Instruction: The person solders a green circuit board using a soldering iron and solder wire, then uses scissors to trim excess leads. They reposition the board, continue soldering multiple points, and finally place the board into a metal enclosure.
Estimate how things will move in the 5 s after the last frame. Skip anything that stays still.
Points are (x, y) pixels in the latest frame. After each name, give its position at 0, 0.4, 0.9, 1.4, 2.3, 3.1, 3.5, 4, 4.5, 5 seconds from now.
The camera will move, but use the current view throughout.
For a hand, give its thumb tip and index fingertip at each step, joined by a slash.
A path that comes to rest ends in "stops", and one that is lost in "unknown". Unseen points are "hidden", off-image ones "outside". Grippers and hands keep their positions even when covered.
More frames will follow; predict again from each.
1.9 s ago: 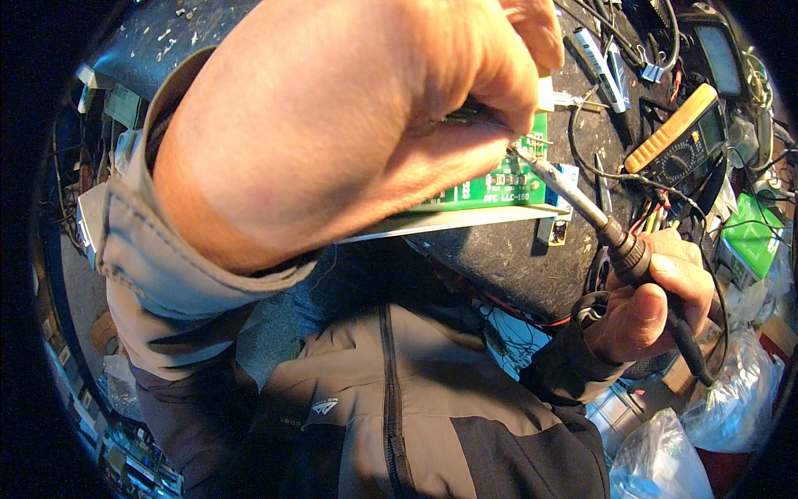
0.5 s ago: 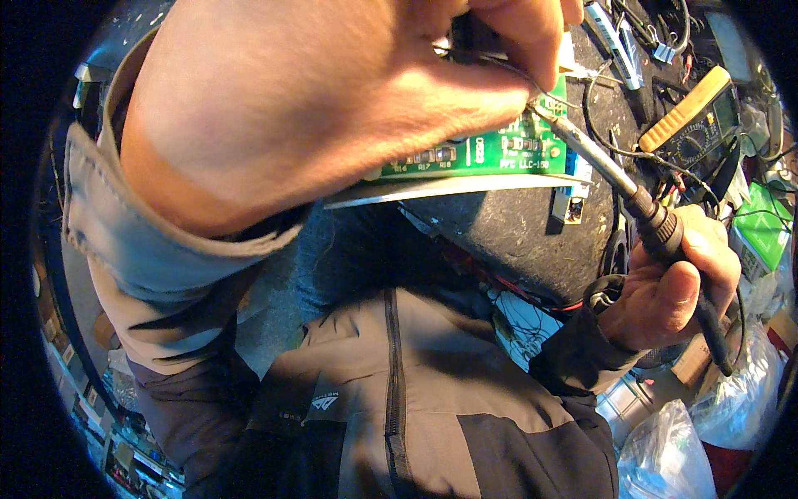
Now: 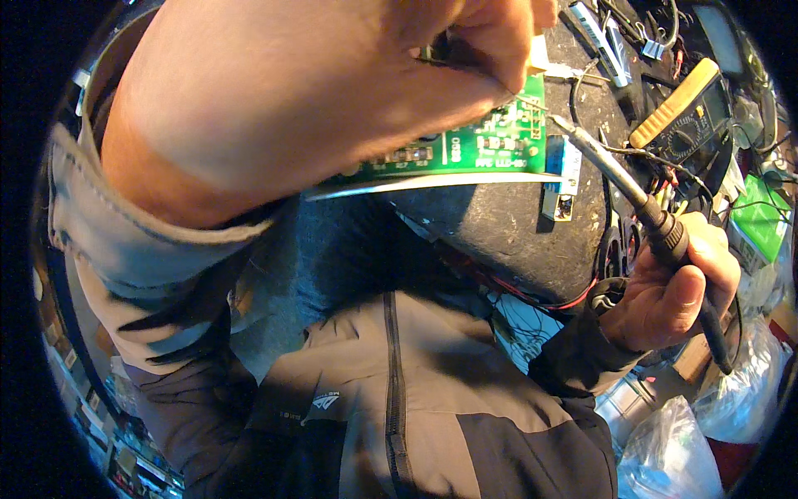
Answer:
soldering iron: (655, 222) (656, 229) (660, 233) (662, 234) (680, 231) (689, 224) (698, 200) (705, 214) (751, 187) hidden
thin solder wire: hidden hidden (497, 88) (515, 79) outside (236, 61) (201, 214) outside hidden hidden
right hand: (685, 285)/(697, 231) (682, 292)/(694, 243) (687, 294)/(697, 240) (689, 296)/(699, 238) (707, 273)/(695, 235) (708, 277)/(710, 223) (730, 277)/(720, 211) (731, 282)/(722, 214) (773, 238)/(755, 176) unknown

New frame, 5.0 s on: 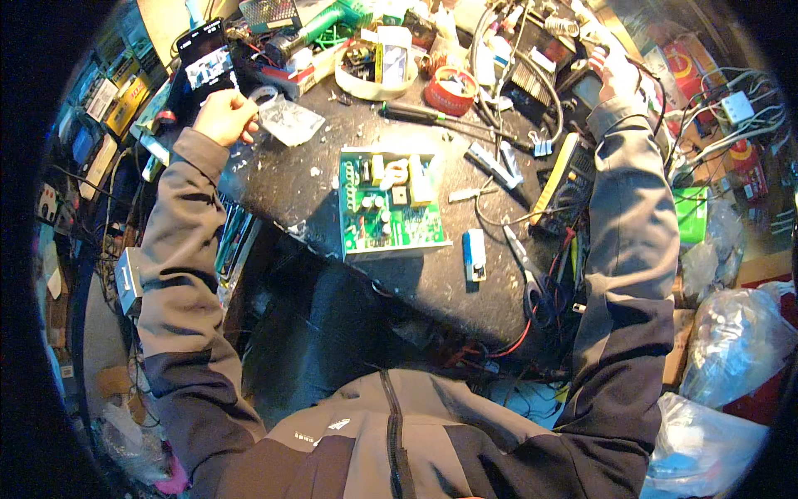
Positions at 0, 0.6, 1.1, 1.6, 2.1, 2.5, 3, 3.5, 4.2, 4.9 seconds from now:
dark-handled scissors: (531, 279) (531, 279) (531, 279) (531, 279) (531, 279) (530, 272) (541, 323) (508, 351) (500, 352) (522, 331)
small black capacitor with wire leads: hidden (261, 110) (257, 177) (445, 322) (454, 356) (473, 317) (494, 290) stops
left hand: (258, 103)/(251, 114) (249, 100)/(249, 107) (216, 176)/(232, 171) (392, 341)/(414, 315) (451, 365)/(454, 353) (469, 327)/(468, 320) (485, 302)/(483, 295) (478, 308)/(482, 299) (479, 311)/(489, 296) (480, 301)/(486, 291)
right hand: (614, 44)/(617, 37) (559, 26)/(569, 9) (531, 10)/(513, 1) (471, 326)/(458, 302) (469, 357)/(453, 355) (541, 303)/(551, 296) (533, 349)/(525, 356) (500, 376)/(503, 380) (493, 376)/(497, 383) (512, 354)/(511, 353)

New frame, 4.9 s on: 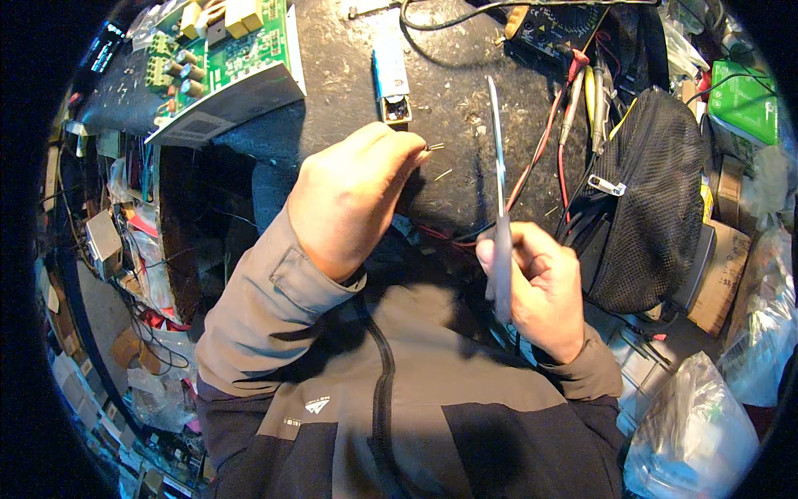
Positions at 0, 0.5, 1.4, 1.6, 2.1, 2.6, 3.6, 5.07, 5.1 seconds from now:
dark-handled scissors: (501, 212) (487, 121) stops
small black capacitor with wire leads: (430, 147) (423, 180) (413, 256) (401, 269) (383, 226) (369, 190) (244, 52) (251, 43) (250, 44)
left hand: (416, 161)/(421, 144) (399, 198)/(403, 178) (399, 272)/(405, 259) (392, 289)/(398, 275) (361, 241)/(371, 233) (342, 209)/(344, 186) (234, 66)/(224, 57) (233, 63)/(232, 43) (234, 63)/(232, 43)
right hand: (481, 250)/(484, 248) (457, 213)/(467, 184) (421, 250)/(414, 252) (415, 261)/(409, 267) (398, 226)/(387, 226) (385, 188)/(376, 191) outside (251, 48)/(276, 66) (251, 48)/(276, 66)

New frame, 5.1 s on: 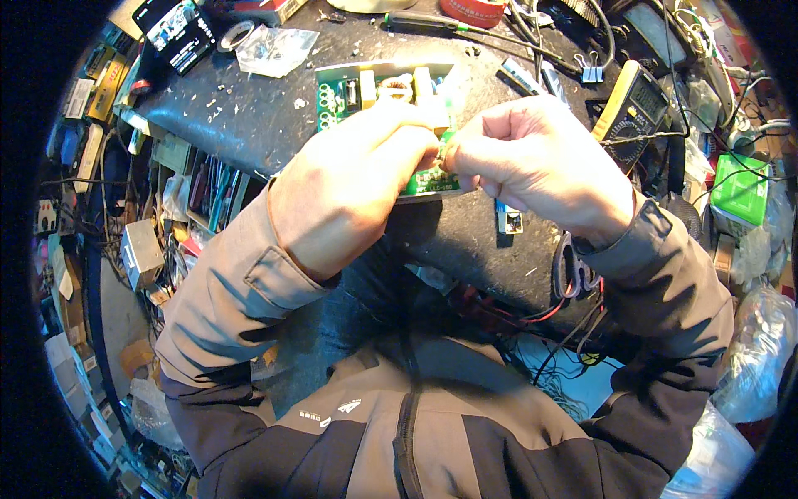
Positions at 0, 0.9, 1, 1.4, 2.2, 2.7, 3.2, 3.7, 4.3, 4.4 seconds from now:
small black capacitor with wire leads: (440, 152) (424, 151) (425, 152) (426, 147) (418, 154) (423, 158) hidden hidden hidden hidden
left hand: (420, 162)/(431, 148) (400, 156)/(399, 145) (400, 158)/(398, 150) (403, 156)/(398, 146) (388, 160)/(401, 138) (394, 156)/(397, 142) (395, 151)/(400, 140) (397, 152)/(389, 147) (408, 157)/(404, 149) (413, 153)/(405, 146)
right hand: (443, 158)/(453, 177) (498, 152)/(489, 157) (486, 155)/(476, 158) (456, 164)/(449, 151) (465, 198)/(424, 164) (513, 196)/(475, 159) (513, 199)/(479, 165) (620, 64)/(593, 50) outside outside

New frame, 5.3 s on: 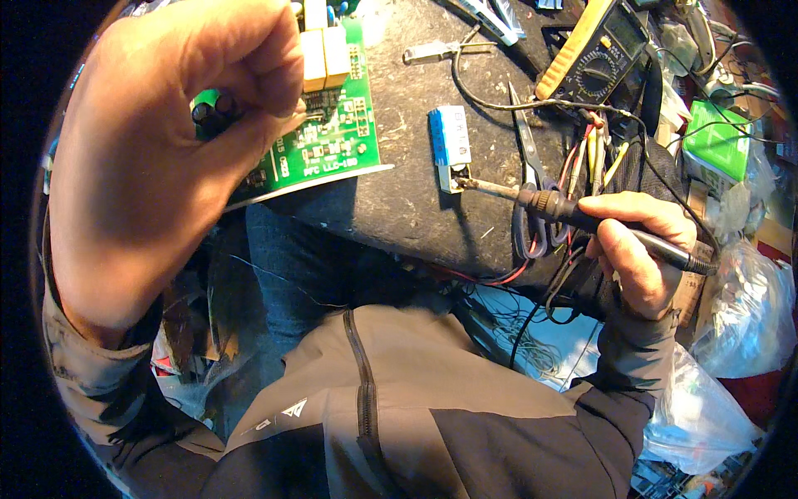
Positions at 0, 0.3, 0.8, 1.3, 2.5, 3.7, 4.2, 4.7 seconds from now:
soldering iron: (567, 211) (561, 213) (566, 223) (563, 222) (506, 183) (498, 199) (499, 196) (491, 209)
left hand: (294, 121)/(264, 110) (262, 120)/(233, 114) (259, 120)/(232, 104) (253, 124)/(235, 96) (298, 105)/(285, 91) (316, 102)/(304, 85) (316, 82)/(302, 66) (282, 113)/(271, 109)
right hand: (603, 228)/(584, 200) (599, 241)/(575, 213) (587, 239)/(583, 217) (576, 243)/(579, 219) (535, 244)/(565, 180) (510, 253)/(548, 199) (516, 253)/(554, 200) (497, 262)/(535, 215)

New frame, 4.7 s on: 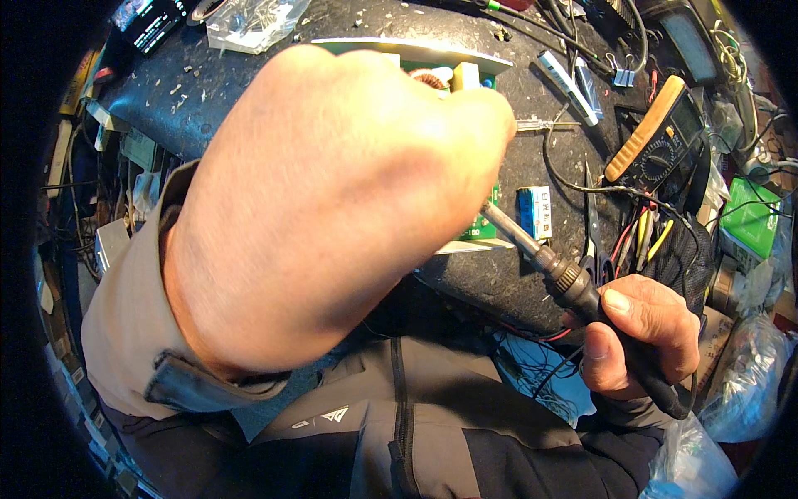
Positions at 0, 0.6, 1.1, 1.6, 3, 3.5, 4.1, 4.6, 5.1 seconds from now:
soldering iron: (576, 289) (586, 284) (618, 276) (689, 216) hidden hidden (783, 174) (587, 275) (574, 269)
small black capacitor with wire leads: hidden hidden hidden (448, 166) (433, 178) (433, 178) (442, 173) (446, 169) (448, 181)
left hand: (426, 175)/(427, 174) (495, 182)/(502, 187) (439, 170)/(442, 168) (410, 174)/(432, 158) (343, 301)/(295, 47) (343, 274)/(259, 18) (427, 183)/(441, 165) (439, 181)/(450, 163) (453, 181)/(469, 162)
right hand: (571, 330)/(610, 300) (587, 334)/(626, 302) (627, 335)/(667, 301) (731, 278)/(723, 252) outside unknown

